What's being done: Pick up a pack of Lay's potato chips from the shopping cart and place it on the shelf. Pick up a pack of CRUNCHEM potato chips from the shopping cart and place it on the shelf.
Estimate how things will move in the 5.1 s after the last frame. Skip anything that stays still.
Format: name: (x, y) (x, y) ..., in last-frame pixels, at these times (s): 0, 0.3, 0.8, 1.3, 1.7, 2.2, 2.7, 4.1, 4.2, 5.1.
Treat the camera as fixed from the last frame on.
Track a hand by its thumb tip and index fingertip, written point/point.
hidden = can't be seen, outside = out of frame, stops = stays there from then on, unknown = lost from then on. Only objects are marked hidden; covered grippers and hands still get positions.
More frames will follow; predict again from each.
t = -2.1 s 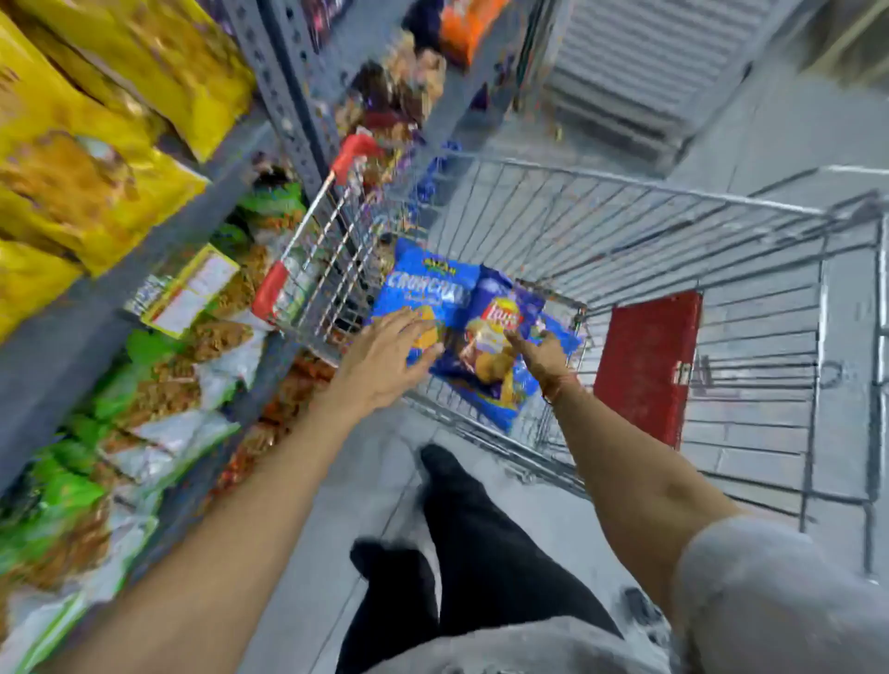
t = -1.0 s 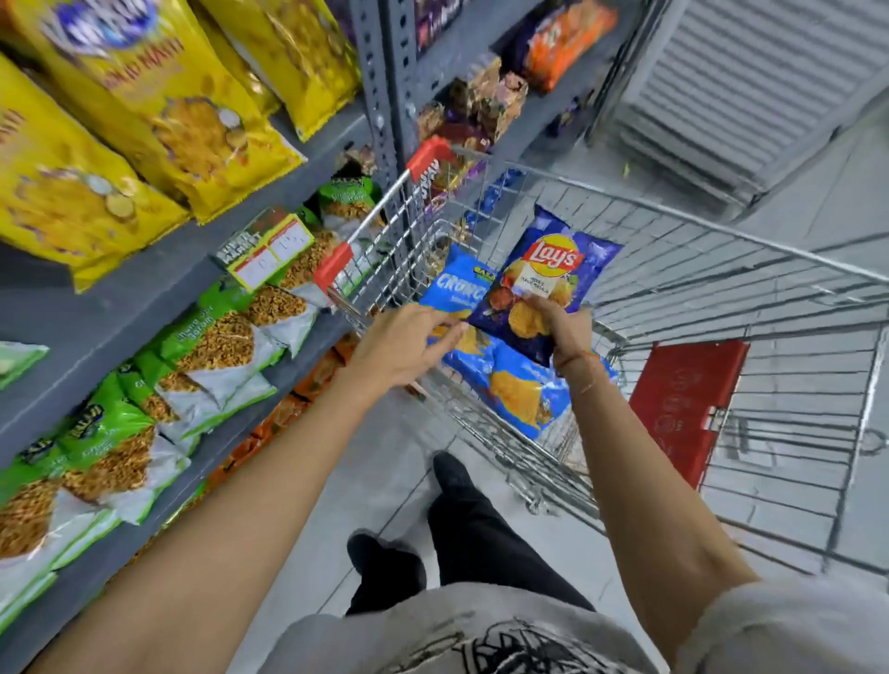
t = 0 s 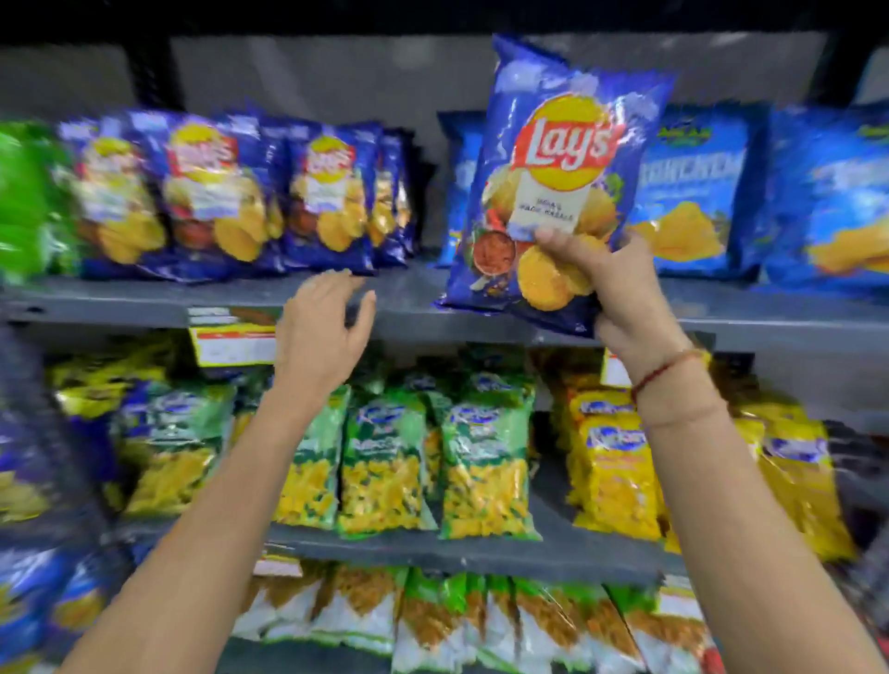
dark blue Lay's chips pack: (553, 192) (424, 184) (369, 222) (354, 213) (362, 212) stops
left hand: (368, 296)/(356, 289) (338, 298)/(319, 299) (339, 307)/(323, 302) (339, 310)/(324, 303) (400, 291)/(391, 281) (773, 591)/(759, 578) outside outside outside (883, 274)/(816, 235)
right hand: (531, 243)/(545, 213) (401, 220)/(421, 197) (338, 228)/(371, 223) (326, 223)/(386, 214) (467, 261)/(480, 261) outside outside outside outside outside

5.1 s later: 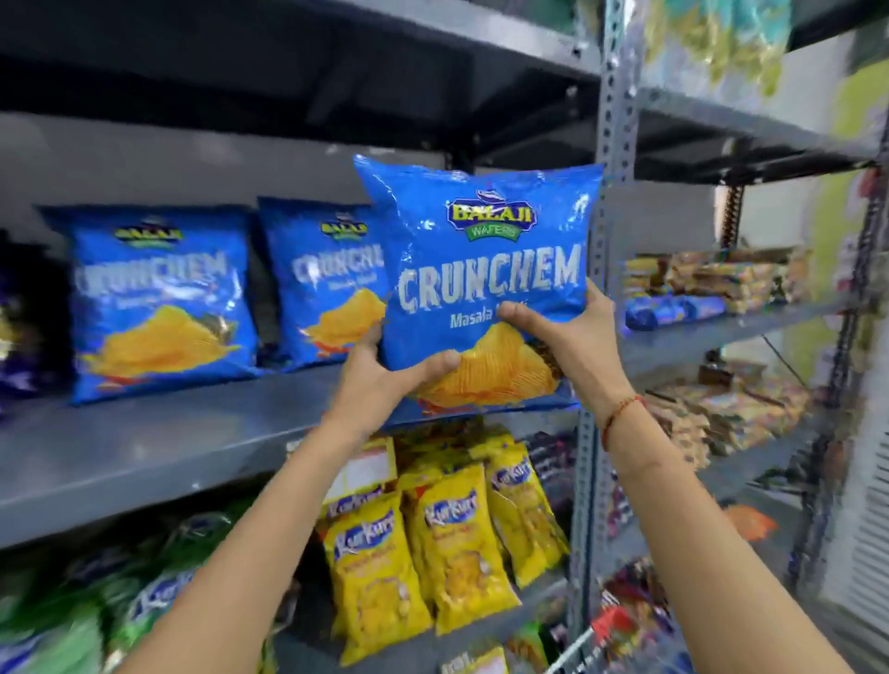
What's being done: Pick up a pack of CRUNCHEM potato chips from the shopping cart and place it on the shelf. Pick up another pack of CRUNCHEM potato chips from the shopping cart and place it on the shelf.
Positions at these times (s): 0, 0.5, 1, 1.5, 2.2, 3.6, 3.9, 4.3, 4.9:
blue Balaji Crunchem chips pack: (483, 292) (371, 296) (370, 295) (387, 299) stops
blue Balaji Crunchem chips pack: outside outside outside outside outside (751, 668) (672, 483) (432, 282) (139, 300)
left hand: (464, 354)/(427, 322) (359, 325)/(330, 314) (355, 325)/(304, 299) (594, 553)/(581, 517) outside outside/(695, 657) (639, 531)/(604, 484) (402, 353)/(362, 306) (107, 338)/(92, 319)
right hand: (500, 315)/(524, 284) (389, 296)/(414, 279) (426, 301)/(461, 285) (633, 535)/(645, 533) outside outside (683, 505)/(702, 482) (445, 305)/(473, 276) (144, 285)/(199, 271)

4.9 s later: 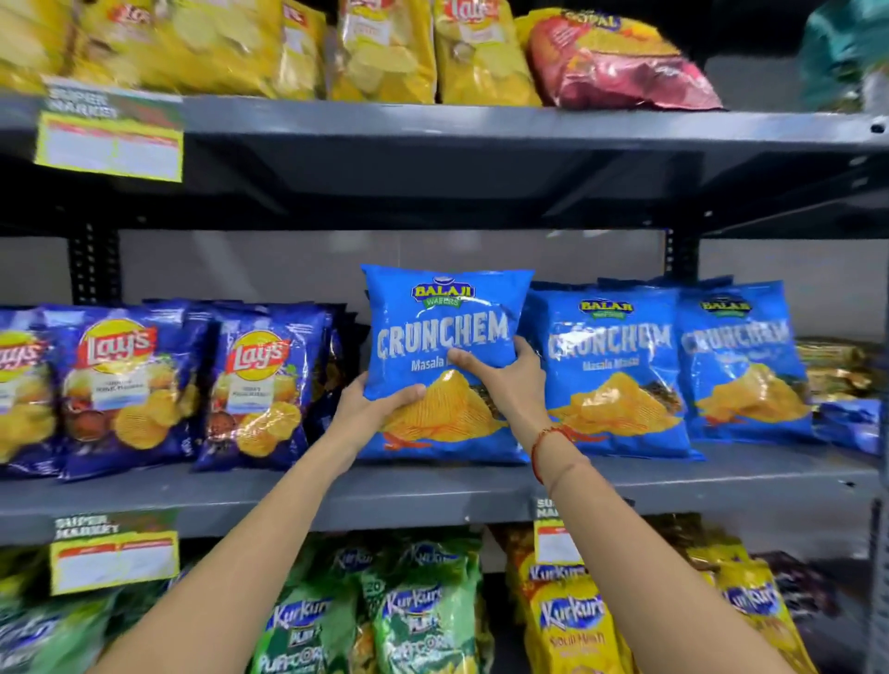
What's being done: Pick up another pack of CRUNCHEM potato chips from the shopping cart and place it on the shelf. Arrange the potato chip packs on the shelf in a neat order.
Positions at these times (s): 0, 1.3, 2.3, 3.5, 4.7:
dark blue Lay's chips pack: (261, 386) (270, 383) (256, 378) (234, 386) (234, 386)
blue Balaji Crunchem chips pack: (443, 363) (440, 382) (440, 382) (436, 368) (435, 368)
left hand: (429, 390)/(406, 372) (231, 474)/(192, 475) (236, 471)/(208, 467) (421, 371)/(384, 341) (585, 340)/(542, 342)
right hand: (449, 352)/(477, 342) (240, 430)/(287, 399) (248, 404)/(300, 366) (446, 360)/(477, 334) (632, 340)/(640, 340)

